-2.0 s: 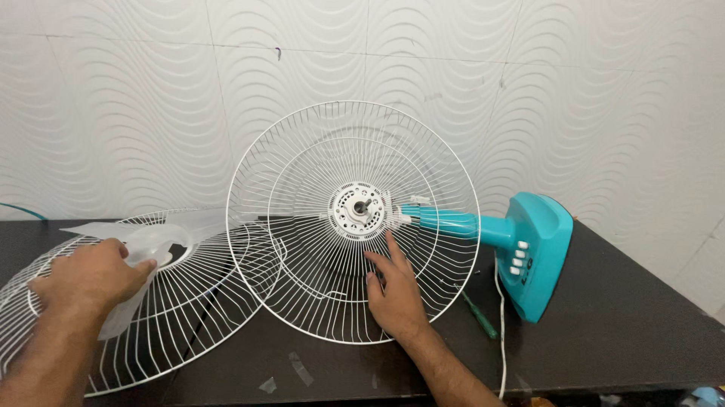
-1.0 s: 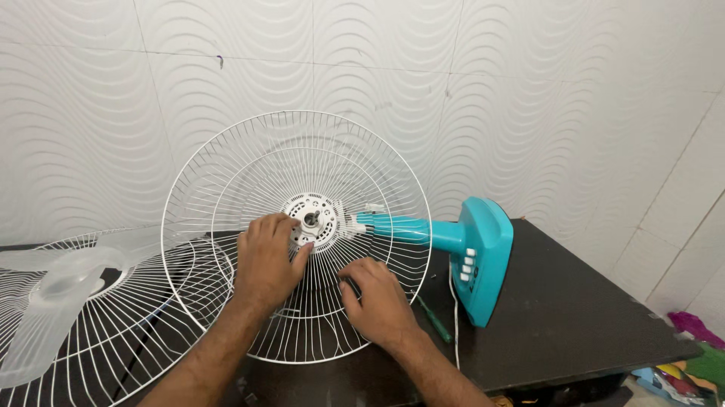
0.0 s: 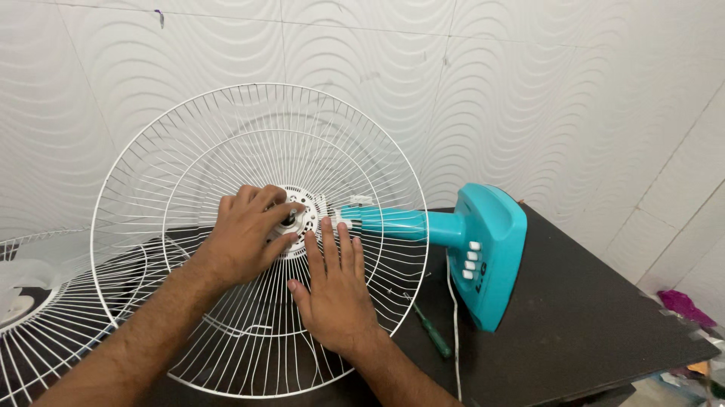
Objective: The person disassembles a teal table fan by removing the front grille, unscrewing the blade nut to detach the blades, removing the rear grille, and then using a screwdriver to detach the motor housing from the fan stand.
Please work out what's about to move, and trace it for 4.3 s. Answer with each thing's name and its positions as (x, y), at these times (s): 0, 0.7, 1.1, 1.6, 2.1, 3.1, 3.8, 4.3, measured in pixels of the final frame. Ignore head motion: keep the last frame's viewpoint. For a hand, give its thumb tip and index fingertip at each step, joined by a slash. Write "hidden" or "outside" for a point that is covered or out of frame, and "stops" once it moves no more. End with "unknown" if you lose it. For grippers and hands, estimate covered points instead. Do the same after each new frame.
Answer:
white rear wire grille with ring hub: (281, 224) (271, 231) (267, 231) (272, 228) (278, 229) (269, 235) stops
white plastic lock nut: (289, 219) (276, 226) (272, 226) (280, 223) (290, 224) (274, 232) stops
left hand: (297, 241)/(299, 209) (286, 246)/(276, 204) (281, 239)/(283, 203) (301, 227)/(274, 200) (305, 221)/(276, 204) (283, 251)/(271, 206) (303, 245)/(260, 220) (289, 244)/(281, 205)

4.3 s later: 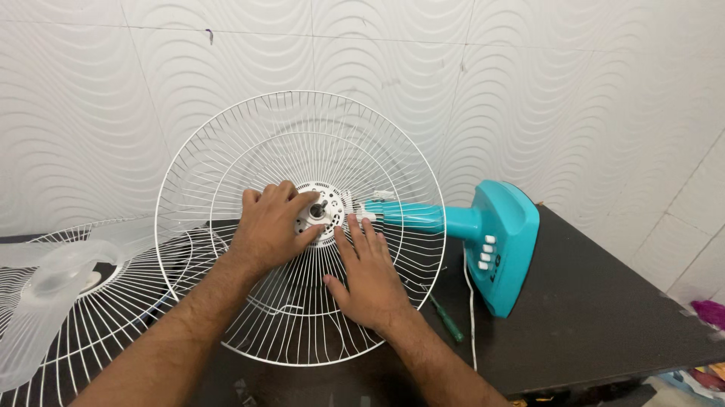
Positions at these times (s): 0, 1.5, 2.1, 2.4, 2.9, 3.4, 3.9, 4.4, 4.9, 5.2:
left hand: (321, 233)/(314, 198) (341, 225)/(319, 195) (333, 226)/(305, 201) (317, 229)/(302, 207) (329, 226)/(308, 201) (327, 221)/(315, 188) (335, 229)/(301, 205) (338, 216)/(307, 188) (334, 228)/(308, 204) (331, 233)/(302, 221)
right hand: (326, 279)/(340, 227) (323, 296)/(341, 239) stops

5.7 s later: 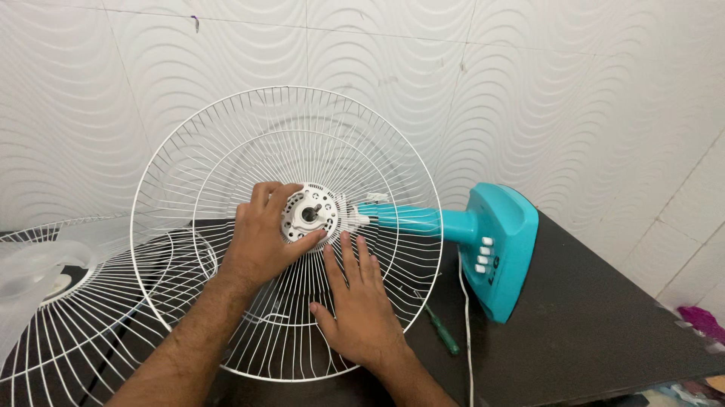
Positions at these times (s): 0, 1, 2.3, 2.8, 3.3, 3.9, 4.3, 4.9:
left hand: (322, 237)/(298, 194) (323, 236)/(294, 222) (322, 240)/(302, 201) (323, 234)/(300, 200) (318, 237)/(314, 192) (322, 236)/(310, 201) (330, 224)/(299, 202) (323, 234)/(301, 202)

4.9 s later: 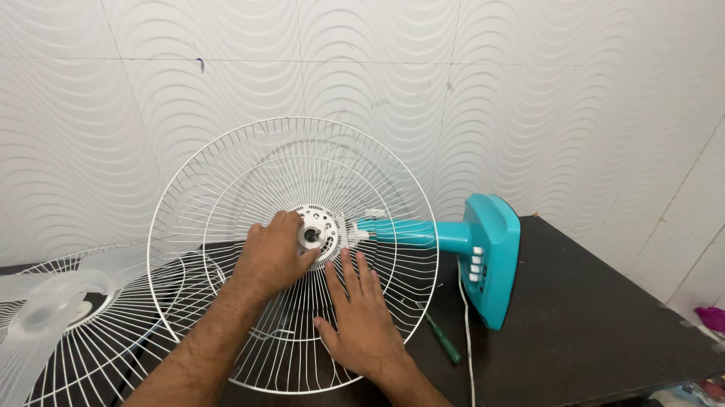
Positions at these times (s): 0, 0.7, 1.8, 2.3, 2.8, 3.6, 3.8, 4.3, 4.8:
white plastic lock nut: (310, 235) (309, 239) (238, 219) outside (56, 278) stops
left hand: (320, 252)/(299, 221) (321, 262)/(312, 223) (251, 238)/(234, 205) outside (72, 289)/(53, 279) (258, 256)/(254, 246) (230, 280)/(212, 258) (299, 279)/(284, 265) (316, 251)/(303, 237)
right hand: (317, 322)/(334, 264) (318, 328)/(336, 264) (319, 326)/(338, 266) (318, 328)/(334, 267) (320, 329)/(337, 268) (321, 330)/(337, 268) (333, 327)/(346, 275) (388, 309)/(446, 263) (413, 314)/(412, 293)

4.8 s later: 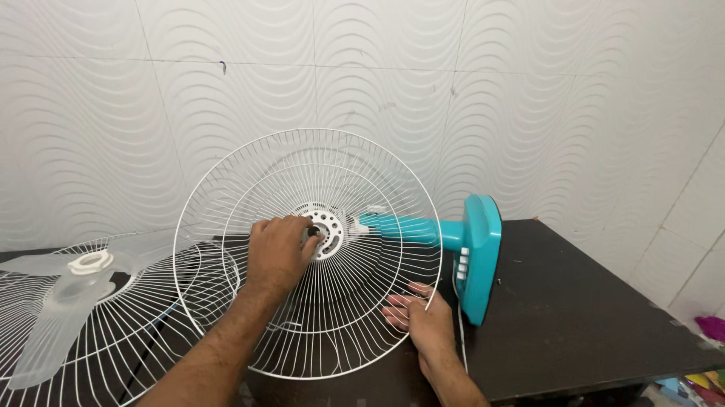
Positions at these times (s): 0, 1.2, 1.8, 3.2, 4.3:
white rear wire grille with ring hub: (313, 240) (310, 259) (312, 229) (54, 221) (55, 273)
white front wire grille: (93, 319) (93, 319) (93, 319) (93, 319) (38, 355)
left hand: (320, 241)/(309, 228) (324, 267)/(310, 257) (332, 253)/(311, 237) outside/(25, 164) outside
right hand: (411, 302)/(410, 284) (424, 299)/(418, 281) (430, 280)/(413, 276) (219, 236)/(224, 230) (187, 266)/(217, 261)

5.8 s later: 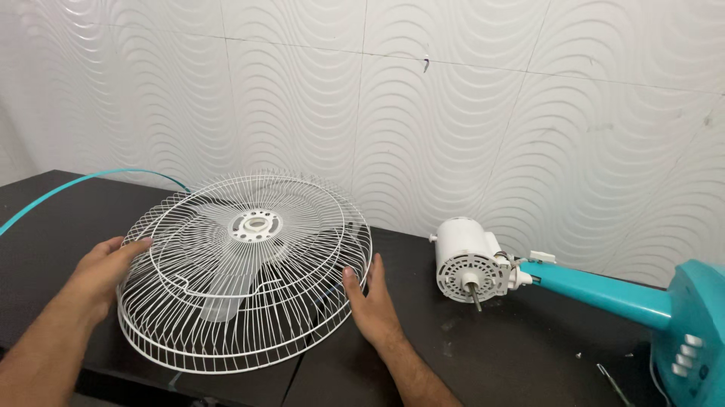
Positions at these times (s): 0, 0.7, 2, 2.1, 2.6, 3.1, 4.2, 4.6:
white rear wire grille with ring hub: (253, 234) (276, 234) stops
white front wire grille: (238, 296) (295, 290) stops
teal fan stand with white motor: (617, 297) (617, 297) (600, 296) (600, 297) (617, 298) (634, 303) (641, 312) (631, 297)
green screwdriver: (615, 387) (615, 387) hidden hidden (556, 327) (553, 322) (480, 352) (496, 349)
left hand: (147, 243)/(122, 246) (273, 193)/(262, 166) (473, 310)/(458, 315) (474, 313)/(459, 318) (491, 326)/(472, 332) (509, 339)/(483, 331) (495, 283)/(472, 246) (498, 292)/(468, 253)
right hand: (346, 269)/(378, 256) (377, 283)/(400, 253) outside/(619, 391) (605, 400)/(615, 382) (563, 347)/(576, 344) (567, 347)/(573, 340) (485, 363)/(479, 348) (498, 364)/(497, 344)

